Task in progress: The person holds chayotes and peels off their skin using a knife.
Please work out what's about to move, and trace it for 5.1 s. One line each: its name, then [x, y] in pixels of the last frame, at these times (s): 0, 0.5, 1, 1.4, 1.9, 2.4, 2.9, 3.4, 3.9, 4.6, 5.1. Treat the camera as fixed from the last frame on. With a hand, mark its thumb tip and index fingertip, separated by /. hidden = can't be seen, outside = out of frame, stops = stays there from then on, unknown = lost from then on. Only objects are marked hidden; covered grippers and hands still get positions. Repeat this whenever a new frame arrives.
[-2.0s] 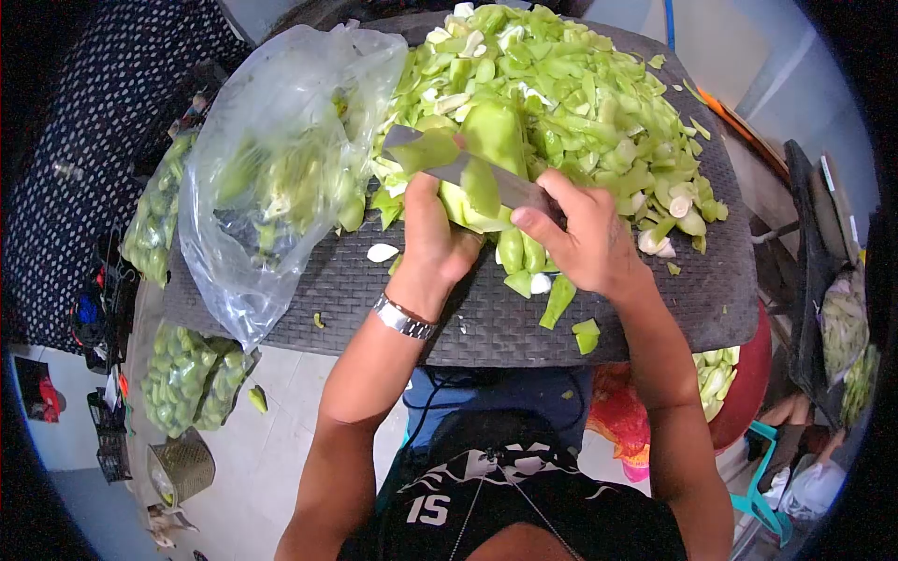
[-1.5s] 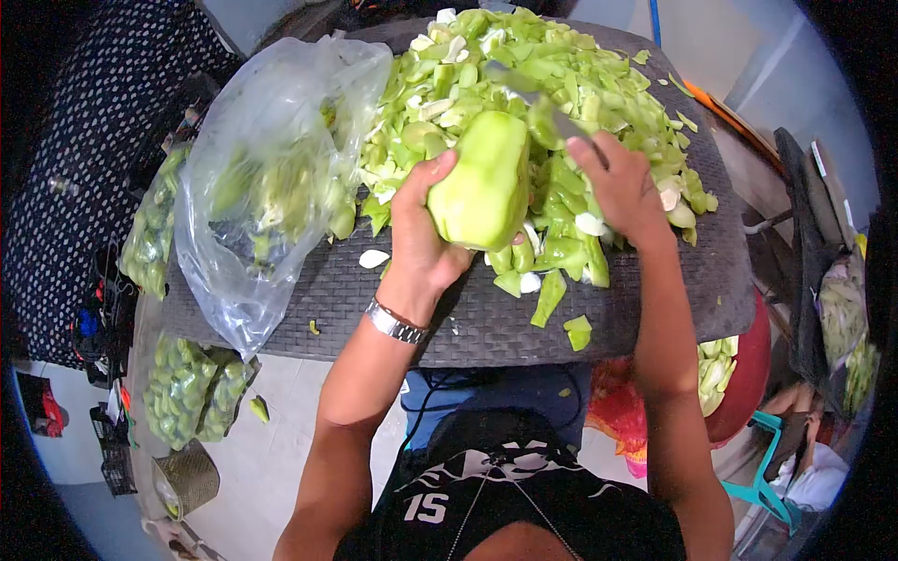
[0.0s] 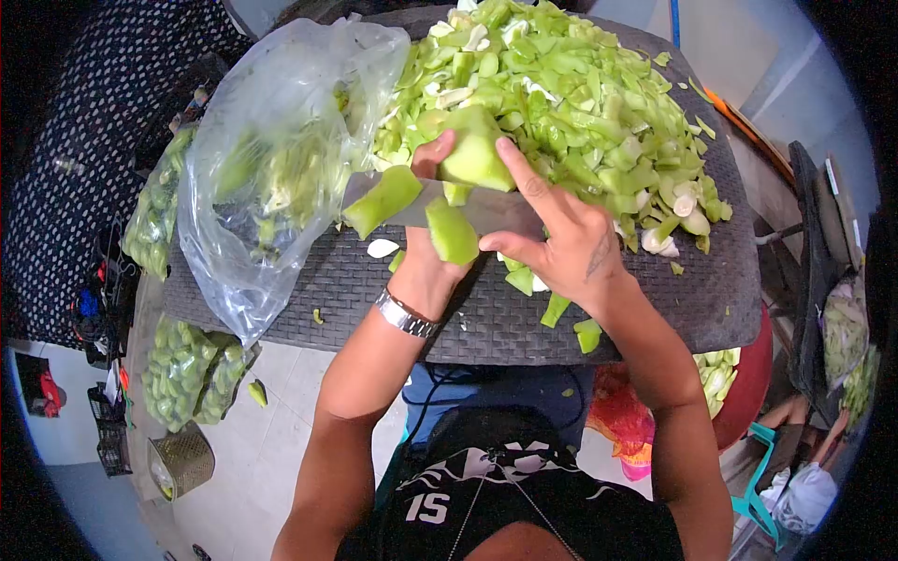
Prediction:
pale green chayote: [474, 161] [480, 166] [488, 157] [489, 165] [504, 155] [487, 167] [503, 192] [488, 167] [488, 161] [487, 151] [479, 165]
wide-bladed knife with black handle: [484, 210] [546, 113] [498, 206] [576, 122] [513, 188] [586, 119] [529, 157] [608, 106] [493, 216] [516, 194] [545, 133]
left hand: [432, 143]/[483, 131] [449, 130]/[489, 123] [449, 138]/[494, 132] [444, 130]/[514, 123] [446, 149]/[476, 140] [443, 130]/[498, 123] [491, 176]/[509, 143] [455, 144]/[501, 131] [450, 135]/[496, 121] [441, 149]/[463, 140] [438, 127]/[475, 122]
right hand: [486, 249]/[507, 146] [554, 159]/[574, 131] [503, 246]/[530, 136] [587, 153]/[618, 118] [524, 220]/[557, 122] [598, 148]/[632, 119] [541, 192]/[560, 126] [613, 139]/[622, 124] [497, 252]/[531, 132] [527, 220]/[536, 130] [558, 165]/[573, 165]

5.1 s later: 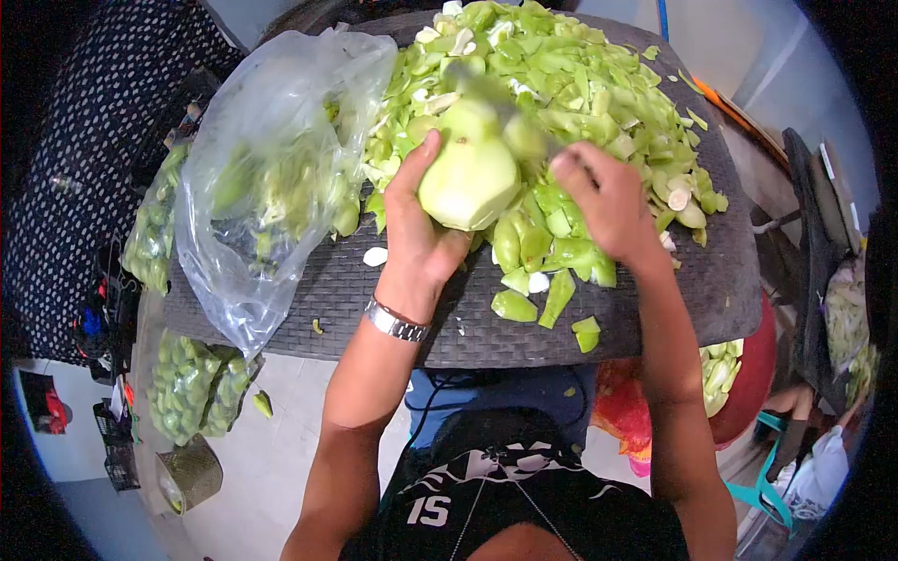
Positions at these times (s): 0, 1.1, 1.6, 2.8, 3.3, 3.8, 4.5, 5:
pale green chayote: [469, 170] [488, 159] [483, 175] [454, 160] [473, 168] [500, 202] [487, 180] [501, 179]
wide-bladed knife with black handle: [533, 135] [499, 205] [533, 138] [595, 145] [475, 220] [512, 157] [487, 232] [519, 136]
left hand: [425, 134]/[462, 127] [439, 165]/[482, 141] [438, 139]/[489, 136] [409, 126]/[473, 125] [428, 138]/[481, 133] [451, 149]/[510, 145] [434, 133]/[503, 141] [476, 153]/[509, 144]
right hand: [547, 166]/[563, 165] [506, 240]/[537, 149] [553, 175]/[568, 131] [620, 117]/[579, 177] [484, 257]/[508, 148] [539, 198]/[549, 126] [522, 263]/[532, 145] [539, 182]/[538, 151]

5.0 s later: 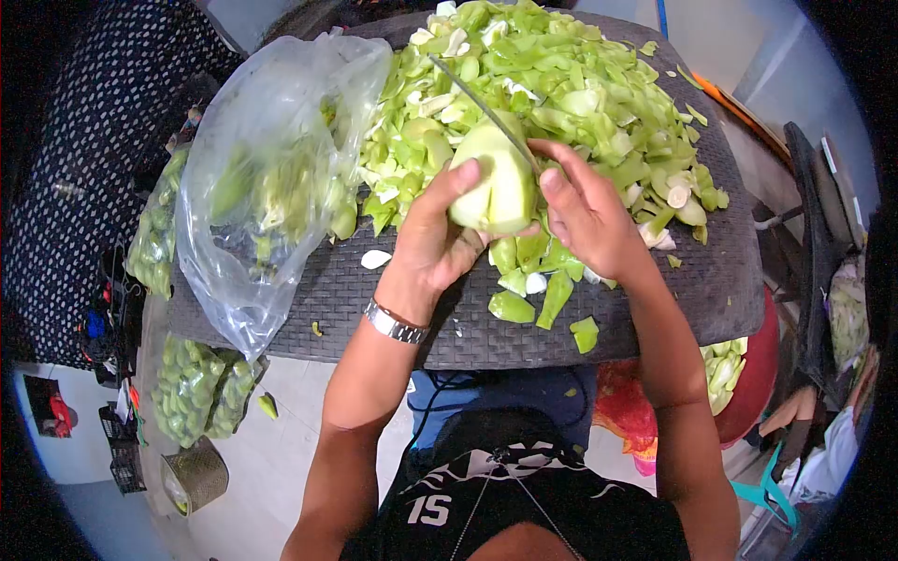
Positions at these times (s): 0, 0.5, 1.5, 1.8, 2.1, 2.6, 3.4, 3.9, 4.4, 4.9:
pale green chayote: [492, 181] [494, 175] [508, 227] [506, 198] [499, 171] [505, 197] [471, 176] [459, 180] [450, 186] [472, 167]
wide-bladed knife with black handle: [511, 136] [483, 229] [510, 196] [579, 110] [492, 211] [521, 160] [471, 244] [463, 245] [519, 149] [481, 212]
left hand: [466, 156]/[502, 145] [517, 198]/[479, 123] [523, 279]/[515, 156] [521, 266]/[512, 149] [531, 242]/[491, 144] [532, 261]/[509, 151] [431, 136]/[480, 139] [434, 141]/[469, 144] [413, 138]/[458, 134] [436, 146]/[479, 138]
right hand: [530, 183]/[532, 151] [518, 259]/[532, 138] [543, 222]/[556, 122] [587, 144]/[596, 122] [525, 238]/[538, 146] [545, 201]/[564, 125] [490, 274]/[519, 151] [487, 279]/[482, 177] [548, 184]/[550, 130] [501, 249]/[514, 144]

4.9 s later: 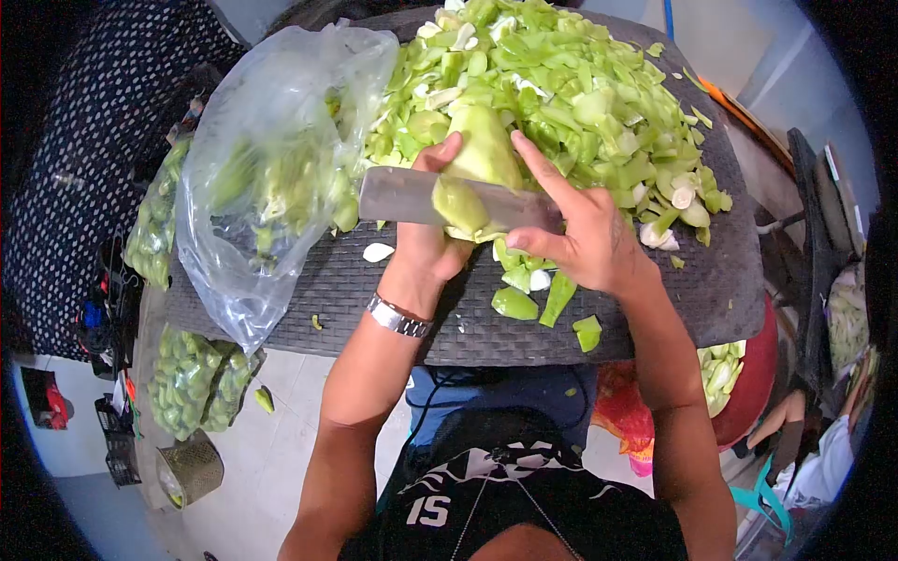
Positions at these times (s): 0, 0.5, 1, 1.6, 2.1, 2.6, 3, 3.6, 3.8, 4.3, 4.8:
pale green chayote: [480, 161] [487, 171] [493, 199] [478, 176] [459, 170] [456, 168] [467, 167] [471, 172] [479, 183] [479, 188] [469, 167]
wide-bladed knife with black handle: [488, 206] [481, 223] [511, 170] [580, 108] [570, 129] [612, 116] [480, 219] [488, 219] [548, 140] [496, 174] [562, 113]
left hand: [444, 138]/[487, 132] [452, 138]/[498, 131] [451, 153]/[496, 140] [439, 129]/[491, 127] [440, 138]/[463, 130] [440, 137]/[454, 129] [419, 128]/[470, 128] [434, 142]/[479, 136] [441, 137]/[491, 133] [440, 148]/[468, 143] [428, 134]/[469, 126]
right hand: [508, 244]/[523, 139] [509, 248]/[536, 122] [540, 212]/[561, 121] [602, 140]/[624, 112] [590, 131]/[558, 156] [562, 167]/[584, 155] [501, 268]/[524, 138] [510, 250]/[514, 147] [563, 177]/[575, 121] [519, 220]/[543, 131] [562, 160]/[579, 135]

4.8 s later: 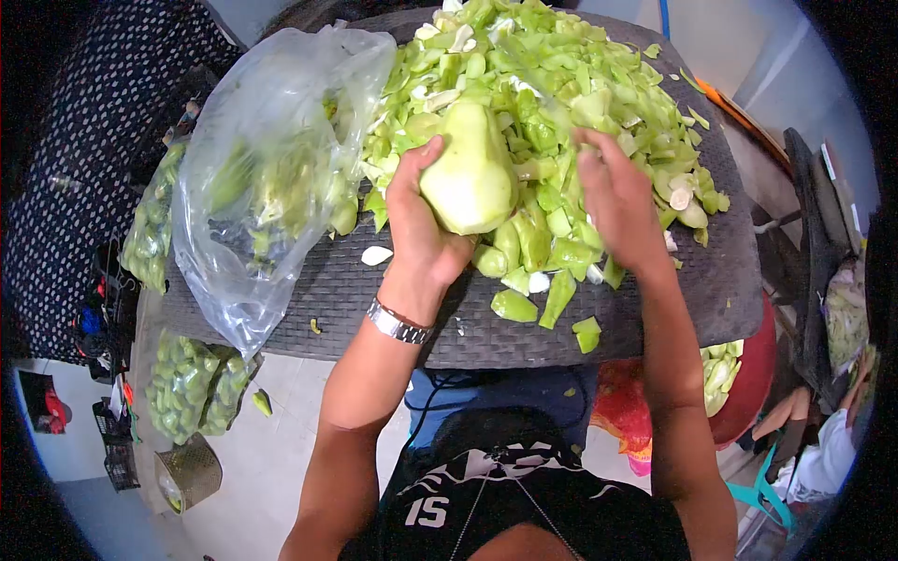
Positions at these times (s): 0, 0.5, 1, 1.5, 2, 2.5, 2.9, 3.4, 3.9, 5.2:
pale green chayote: [469, 170] [489, 160] [492, 168] [477, 182] [468, 171] [523, 224] [482, 160] [468, 175] [475, 189] [490, 164]
wide-bladed knife with black handle: [561, 115] [492, 202] [491, 214] [569, 126] [642, 108] [602, 114] [492, 208] [477, 229] [516, 155] [493, 191]
left hand: [427, 137]/[469, 128] [439, 159]/[473, 146] [448, 154]/[486, 148] [434, 148]/[494, 136] [436, 140]/[473, 129] [526, 203]/[542, 183] [446, 140]/[484, 138] [437, 154]/[487, 142] [437, 154]/[491, 142] [448, 151]/[482, 147]
right hand: [561, 163]/[578, 137] [511, 230]/[540, 145] [507, 246]/[540, 144] [588, 156]/[611, 131] [648, 119]/[583, 159] [573, 151]/[585, 165] [513, 244]/[541, 149] [497, 265]/[503, 161] [536, 201]/[545, 127] [526, 218]/[552, 136]

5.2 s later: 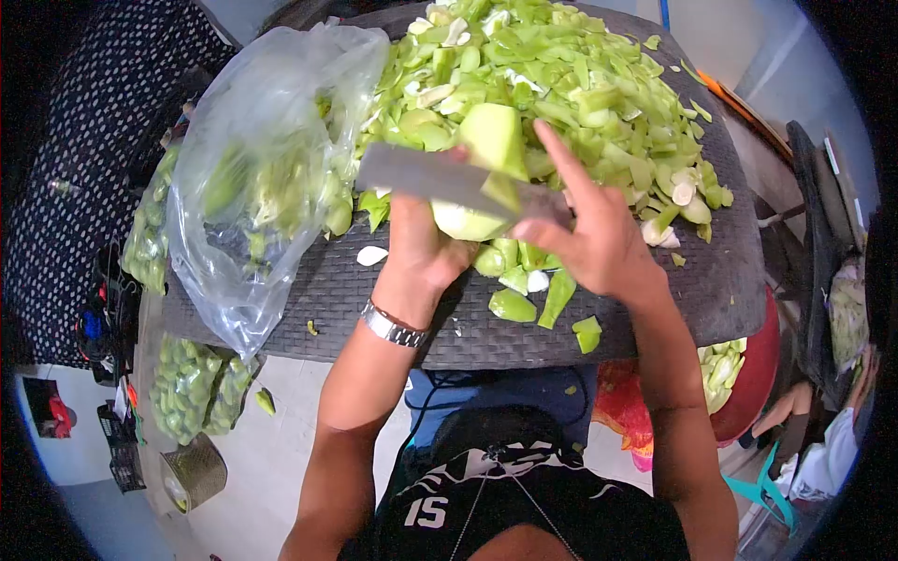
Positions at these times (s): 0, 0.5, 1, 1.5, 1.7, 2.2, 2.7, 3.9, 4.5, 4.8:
pale green chayote: [484, 161] [492, 184] [489, 189] [480, 164] [486, 165] [495, 204] [490, 174] [472, 153] [468, 176] [465, 156]
wide-bladed knife with black handle: [487, 189] [551, 113] [540, 130] [488, 215] [489, 214] [527, 163] [508, 157] [582, 118] [566, 111] [590, 118]
left hand: [441, 148]/[477, 143] [456, 156]/[516, 157] [453, 158]/[510, 150] [431, 140]/[487, 132] [432, 148]/[487, 141] [468, 166]/[505, 159] [496, 191]/[499, 143] [465, 154]/[482, 129] [448, 138]/[477, 135] [462, 151]/[480, 131]
right hand: [522, 217]/[548, 131] [566, 168]/[585, 118] [562, 177]/[593, 115] [504, 255]/[541, 126] [508, 249]/[541, 121] [550, 208]/[583, 115] [541, 193]/[559, 130] [617, 128]/[616, 132] [591, 135]/[624, 140] [575, 148]/[629, 140]

